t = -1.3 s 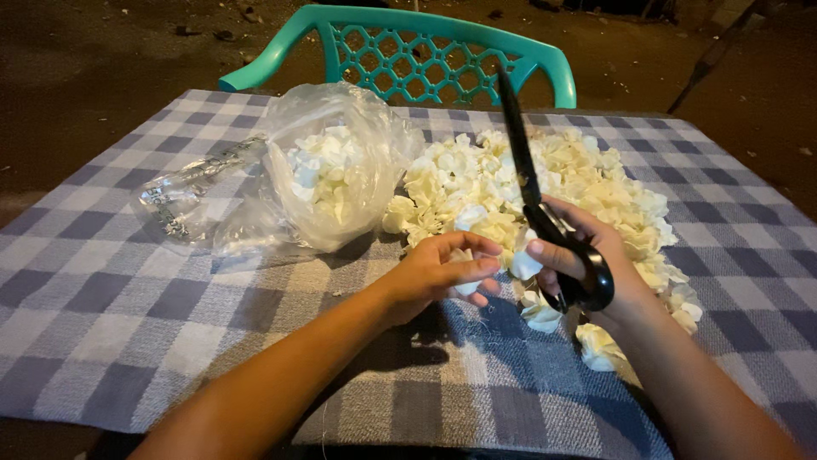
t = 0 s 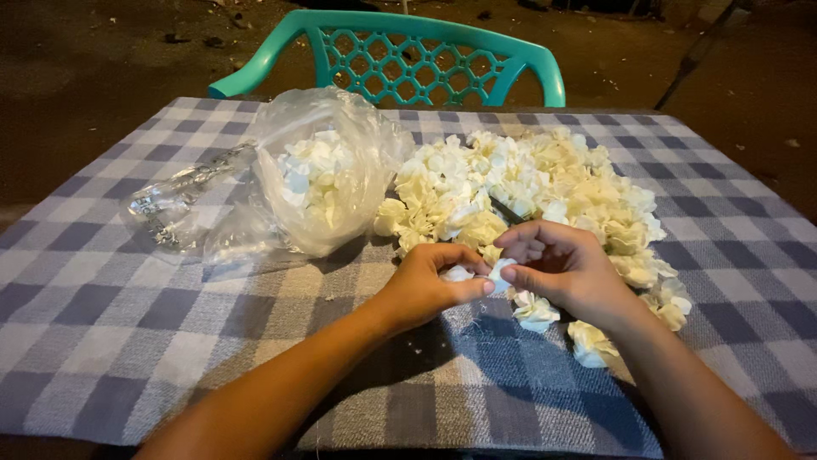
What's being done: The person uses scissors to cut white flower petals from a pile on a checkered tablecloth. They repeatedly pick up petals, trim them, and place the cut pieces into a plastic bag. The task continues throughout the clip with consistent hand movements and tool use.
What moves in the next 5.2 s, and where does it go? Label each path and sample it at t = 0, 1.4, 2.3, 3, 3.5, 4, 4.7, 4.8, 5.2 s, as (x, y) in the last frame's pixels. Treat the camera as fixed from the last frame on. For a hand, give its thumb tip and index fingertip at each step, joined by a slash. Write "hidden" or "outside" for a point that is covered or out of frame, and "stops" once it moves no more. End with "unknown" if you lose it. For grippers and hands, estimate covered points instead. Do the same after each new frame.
small white fabric flower: (457, 275) (455, 292) (440, 328) stops
layered white fabric flower: (502, 275) (500, 291) (521, 262) (494, 272) (501, 283) (518, 288) (489, 264) stops
left hand: (489, 288)/(486, 277) (485, 298)/(480, 284) (481, 291)/(476, 286) (501, 304)/(485, 261) (489, 284)/(486, 268) (474, 262)/(474, 256) (466, 254)/(467, 249) (471, 254)/(475, 247) (467, 271)/(478, 247)
right hand: (506, 271)/(498, 248) (504, 282)/(493, 254) (542, 249)/(538, 216) (510, 258)/(509, 233) (507, 265)/(503, 242) (511, 257)/(510, 263) (503, 263)/(500, 269) (501, 267)/(500, 274) (502, 269)/(506, 277)

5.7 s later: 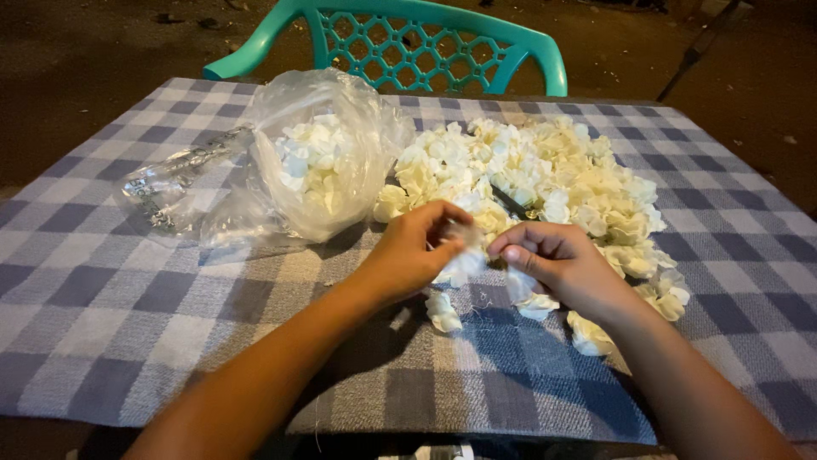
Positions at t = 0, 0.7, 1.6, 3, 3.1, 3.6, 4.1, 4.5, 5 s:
layered white fabric flower: (462, 262) (373, 292) stops
left hand: (465, 243)/(470, 226) (501, 288)/(482, 249) (419, 241)/(412, 247) (438, 238)/(423, 238) (448, 236)/(442, 243) (462, 261)/(470, 228) (461, 267)/(471, 234) (465, 258)/(463, 250) (438, 244)/(417, 265)
right hand: (508, 255)/(496, 256) (507, 257)/(500, 240) (485, 272)/(483, 247) (477, 277)/(459, 268) (480, 272)/(469, 257) (496, 255)/(481, 241) (515, 239)/(498, 223) (552, 213)/(557, 204) (519, 240)/(516, 228)

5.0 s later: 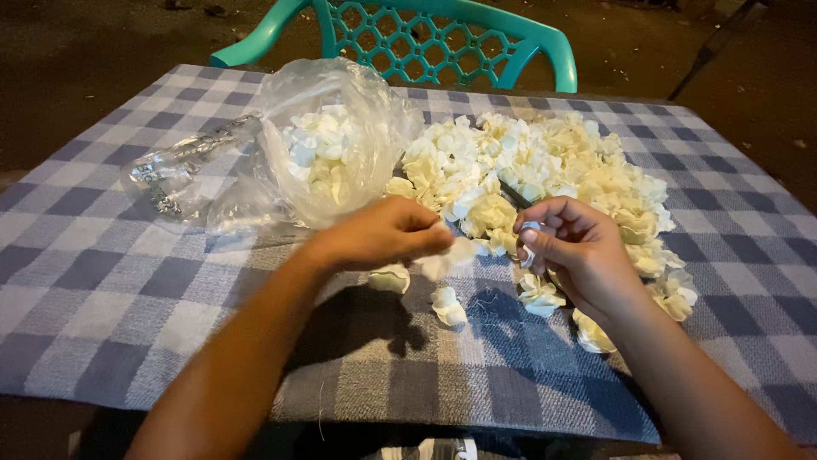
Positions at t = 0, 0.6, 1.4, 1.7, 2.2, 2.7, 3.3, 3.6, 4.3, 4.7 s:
small white fabric flower: (448, 305) (448, 305) (448, 305) (448, 305) (448, 305) (448, 305) (448, 305) (448, 305) (448, 305) (469, 281)
layered white fabric flower: (389, 279) (389, 279) (389, 279) (389, 279) (389, 279) (389, 279) hidden hidden (402, 283) (407, 284)
left hand: (450, 236)/(428, 256) (417, 241)/(380, 241) (477, 238)/(477, 238) (480, 240)/(473, 241) (480, 240)/(469, 238) (472, 228)/(459, 230) (480, 248)/(466, 241) (478, 257)/(489, 234) (392, 291)/(384, 269) (443, 228)/(422, 227)
right hand: (531, 235)/(528, 222) (522, 244)/(515, 209) (512, 250)/(513, 213) (490, 272)/(504, 262) (501, 254)/(502, 263) (487, 287)/(497, 253) (496, 261)/(499, 270) (507, 251)/(498, 271) (457, 314)/(448, 276) (477, 273)/(476, 275)

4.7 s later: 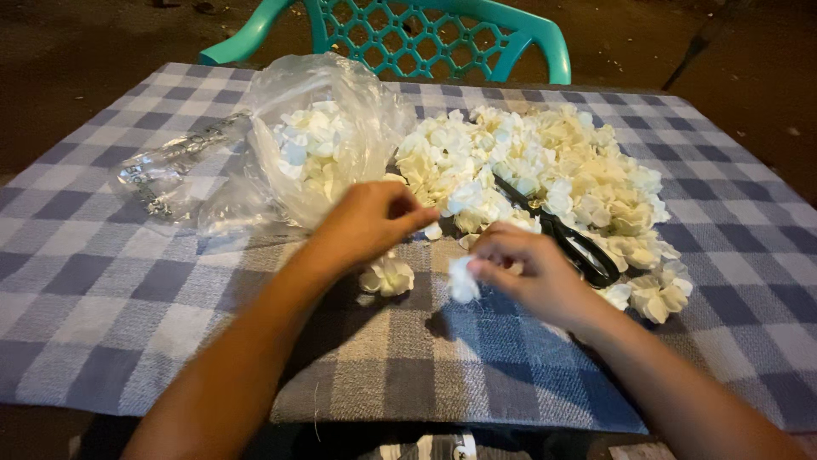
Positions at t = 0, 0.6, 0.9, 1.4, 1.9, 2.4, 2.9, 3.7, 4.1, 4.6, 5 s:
small white fabric flower: (462, 280) (493, 245) (485, 253) (481, 252) (490, 239) (472, 269) (389, 295) (389, 295) (389, 295) hidden hidden
left hand: (435, 226)/(414, 224) (470, 256)/(478, 247) (470, 238)/(479, 245) (478, 251)/(478, 247) (478, 266)/(480, 244) (411, 183)/(429, 182) (435, 215)/(446, 185) (459, 225)/(461, 205) (460, 226)/(463, 207) (476, 241)/(470, 217) (477, 241)/(471, 218)
right hand: (471, 271)/(470, 273) (512, 234)/(498, 233) (506, 241)/(498, 236) (493, 248)/(491, 237) (505, 236)/(499, 241) (486, 263)/(478, 272) (451, 295)/(437, 258) (491, 270)/(501, 283) (502, 256)/(512, 258) (496, 259)/(490, 244) (514, 236)/(499, 234)

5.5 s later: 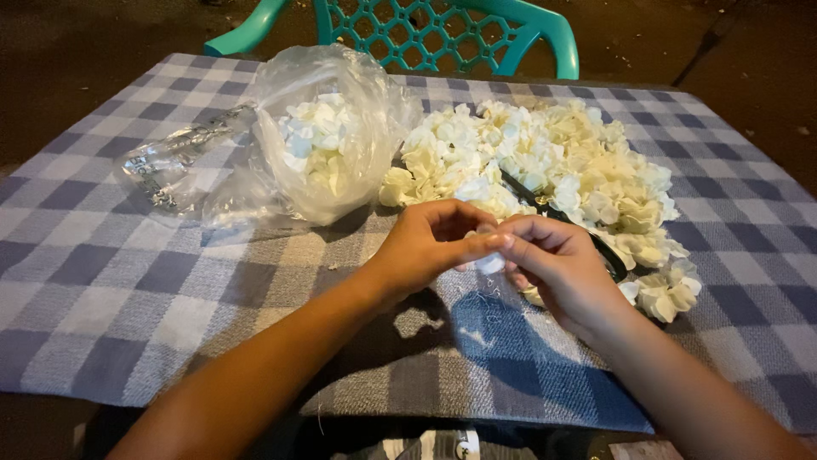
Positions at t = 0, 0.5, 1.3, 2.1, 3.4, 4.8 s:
small white fabric flower: hidden (392, 287) (393, 290) (401, 340) hidden hidden
layered white fabric flower: hidden (390, 288) (391, 294) (399, 347) hidden hidden
left hand: (492, 245)/(492, 233) (400, 274)/(387, 262) (395, 283)/(401, 259) (413, 340)/(418, 310) (501, 249)/(511, 225) (505, 228)/(514, 184)
right hand: (510, 243)/(496, 245) (507, 258)/(488, 253) (501, 271)/(485, 273) (493, 281)/(481, 280) (539, 238)/(531, 230) (536, 255)/(518, 226)

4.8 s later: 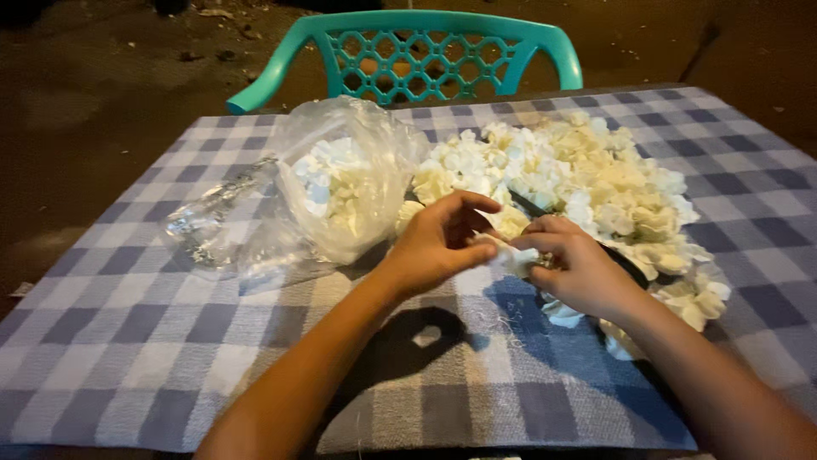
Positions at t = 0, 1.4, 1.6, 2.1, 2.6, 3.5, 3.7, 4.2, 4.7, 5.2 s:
white fabric petal piece: (513, 257) (508, 278) (510, 276) (515, 249) (509, 250) (389, 213) hidden hidden hidden hidden
small white fabric flower: hidden (474, 300) (474, 300) (474, 300) (474, 300) (474, 300) (479, 294) (497, 272) (493, 261) (500, 254)
left hand: (492, 254)/(496, 211) (488, 280)/(492, 235) (491, 280)/(500, 234) (499, 278)/(500, 232) (490, 260)/(487, 255) (413, 216)/(406, 205) (488, 312)/(475, 286) (488, 266)/(489, 270) (496, 271)/(501, 245) (485, 261)/(483, 248)
right hand: (532, 273)/(511, 247) (516, 264)/(514, 262) (517, 259)/(514, 256) (513, 264)/(511, 264) (510, 265)/(501, 256) (554, 220)/(551, 216) (548, 228)/(549, 231) (513, 272)/(506, 267) (516, 268)/(520, 262) (567, 278)/(570, 251)

